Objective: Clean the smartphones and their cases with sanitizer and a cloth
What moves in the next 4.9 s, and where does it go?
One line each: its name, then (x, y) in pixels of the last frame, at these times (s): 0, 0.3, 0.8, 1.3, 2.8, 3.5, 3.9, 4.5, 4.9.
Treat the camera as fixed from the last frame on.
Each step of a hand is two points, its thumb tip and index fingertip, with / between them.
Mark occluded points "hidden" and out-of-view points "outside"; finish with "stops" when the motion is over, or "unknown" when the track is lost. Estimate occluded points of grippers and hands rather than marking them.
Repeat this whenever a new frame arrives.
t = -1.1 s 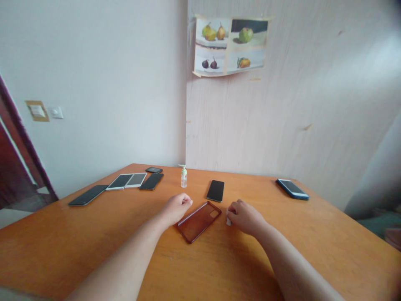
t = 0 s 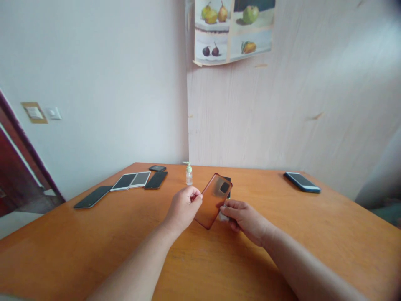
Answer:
translucent brown phone case: (212, 201) (213, 201) (211, 202) (211, 203) (202, 215) (208, 206) (208, 207) (210, 205) (211, 204)
small grey cloth: (224, 216) (225, 216) (222, 217) (223, 217) (218, 227) (223, 219) (223, 219) (224, 218) (225, 216)
left hand: (202, 196)/(201, 200) (205, 197)/(204, 196) (203, 200)/(204, 201) (202, 205)/(206, 201) (207, 204)/(205, 204) (189, 183)/(197, 190) (203, 194)/(201, 198) stops
right hand: (221, 208)/(218, 211) (220, 205)/(219, 211) (218, 206)/(215, 212) (218, 207)/(219, 214) (212, 217)/(212, 223) (217, 208)/(217, 215) (218, 208)/(216, 214) (218, 206)/(218, 212) (220, 204)/(222, 210)

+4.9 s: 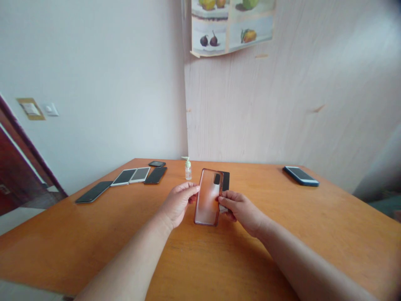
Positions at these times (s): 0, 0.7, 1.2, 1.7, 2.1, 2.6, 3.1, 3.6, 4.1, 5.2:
translucent brown phone case: (209, 197) (210, 194) (213, 192) (215, 190) (217, 197) (226, 221) (211, 222) (226, 221) (223, 221) (223, 220)
small grey cloth: (223, 209) (224, 206) (225, 205) (226, 202) (238, 188) (235, 188) (215, 214) (245, 204) (237, 206) (236, 220)
left hand: (201, 188)/(200, 190) (207, 192)/(203, 194) (204, 199)/(205, 196) (204, 200)/(204, 192) (203, 202)/(204, 202) (217, 235)/(211, 210) (220, 243)/(216, 204) (221, 243)/(216, 198) (222, 242)/(217, 200) (222, 242)/(217, 203)
right hand: (217, 197)/(220, 203) (219, 194)/(221, 201) (221, 193)/(223, 199) (223, 191)/(224, 198) (237, 181)/(239, 185) (233, 188)/(234, 185) (215, 215)/(209, 215) (245, 204)/(245, 206) (236, 206)/(237, 208) (238, 221)/(236, 222)

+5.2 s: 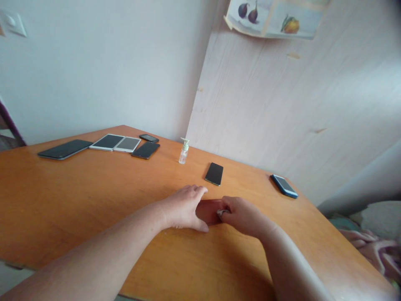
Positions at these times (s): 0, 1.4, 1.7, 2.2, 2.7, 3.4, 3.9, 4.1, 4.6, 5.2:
translucent brown phone case: (211, 212) (214, 210) (215, 210) (215, 210) (206, 199) (195, 196) (192, 198) (192, 199) (193, 200) (196, 200)
small grey cloth: (221, 213) (230, 203) (238, 204) (237, 197) (240, 200) (232, 211) stops
green-backed smartphone: (214, 173) (214, 173) (214, 173) (214, 173) (214, 173) (214, 173) (215, 172) (212, 171) (215, 172) (222, 178)
left hand: (207, 232)/(208, 194) (205, 229)/(206, 198) (206, 229)/(205, 206) (205, 229)/(204, 206) (197, 216)/(192, 199) (191, 190)/(181, 190) (178, 197)/(181, 194) (180, 198)/(183, 196) (183, 203)/(188, 199) (188, 208)/(195, 202)
right hand: (225, 215)/(222, 215) (231, 199)/(228, 199) (236, 201)/(235, 204) (237, 197)/(236, 198) (239, 194)/(237, 197) (238, 186)/(239, 193) (211, 173)/(221, 172) (203, 174)/(217, 171) (209, 177)/(220, 169) (228, 174)/(222, 178)

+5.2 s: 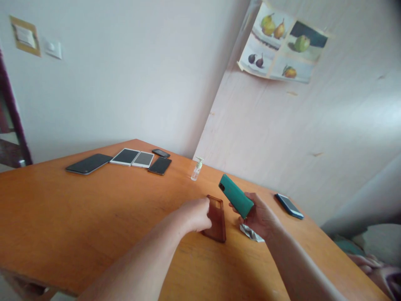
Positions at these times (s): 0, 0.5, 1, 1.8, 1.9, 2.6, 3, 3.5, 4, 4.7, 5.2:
translucent brown phone case: (216, 219) (218, 222) (216, 230) hidden hidden hidden hidden hidden (214, 234) (230, 216) (237, 204)
green-backed smartphone: (236, 196) (221, 208) (221, 212) (217, 211) (218, 212) (221, 219) (218, 217) (219, 218) (219, 218) (231, 214) (238, 203)
left hand: (208, 227)/(214, 221) (210, 227)/(215, 216) (214, 227)/(215, 211) (210, 229)/(213, 216) (210, 229)/(212, 217) (214, 229)/(213, 212) (209, 226)/(214, 212) (215, 244)/(217, 211) (210, 230)/(217, 210) (221, 225)/(222, 215) (222, 198)/(226, 194)
right hand: (244, 194)/(237, 197) (232, 216)/(240, 204) (222, 221)/(229, 216) (215, 217)/(225, 217) (216, 217)/(224, 216) (230, 248)/(225, 210) (224, 243)/(224, 202) (228, 204)/(231, 191) (230, 206)/(231, 199) (247, 196)/(242, 199) (259, 192)/(251, 191)

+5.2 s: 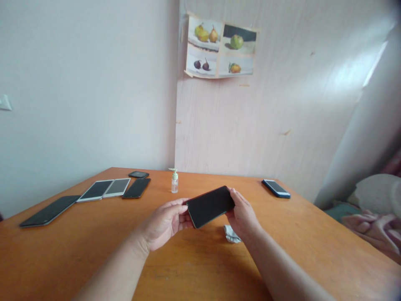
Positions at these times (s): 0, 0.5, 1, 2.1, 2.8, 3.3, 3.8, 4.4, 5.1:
translucent brown phone case: (211, 208) (210, 207) (208, 207) (208, 203) (206, 209) (202, 202) (207, 198) (216, 185) hidden
green-backed smartphone: (211, 207) (210, 205) (208, 206) (208, 202) (206, 207) (202, 200) (208, 197) (216, 184) (290, 196)
left hand: (189, 208)/(196, 202) (188, 202)/(196, 197) (188, 204)/(194, 199) (191, 206)/(192, 209) (182, 195)/(185, 211) (192, 202)/(194, 207) (210, 218)/(207, 214) (205, 224)/(202, 211) (204, 225)/(202, 217)
right hand: (231, 189)/(226, 189) (230, 190)/(226, 193) (228, 191)/(225, 199) (227, 194)/(225, 199) (226, 194)/(226, 198) (214, 197)/(211, 201) (203, 208)/(211, 195) (216, 197)/(230, 185) (290, 206)/(302, 196)

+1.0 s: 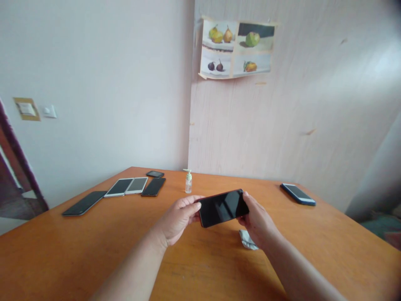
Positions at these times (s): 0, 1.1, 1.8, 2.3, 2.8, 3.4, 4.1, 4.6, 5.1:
translucent brown phone case: (223, 209) (223, 204) (221, 211) (217, 203) (222, 200) (231, 187) hidden hidden hidden
green-backed smartphone: (223, 208) (223, 204) (221, 209) (217, 201) (223, 198) (231, 186) (315, 202) (319, 200) (307, 191)
left hand: (203, 205)/(209, 200) (206, 207)/(207, 210) (197, 195)/(200, 211) (207, 203)/(208, 208) (225, 220)/(222, 216) (220, 226)/(216, 213) (218, 227)/(216, 219) (217, 227)/(215, 220) (215, 230)/(213, 220)
right hand: (244, 193)/(240, 201) (243, 196)/(241, 201) (241, 196)/(241, 201) (230, 199)/(226, 202) (218, 210)/(226, 196) (232, 199)/(246, 188) (317, 214)/(331, 203) (315, 206)/(337, 201) (304, 197)/(324, 191)

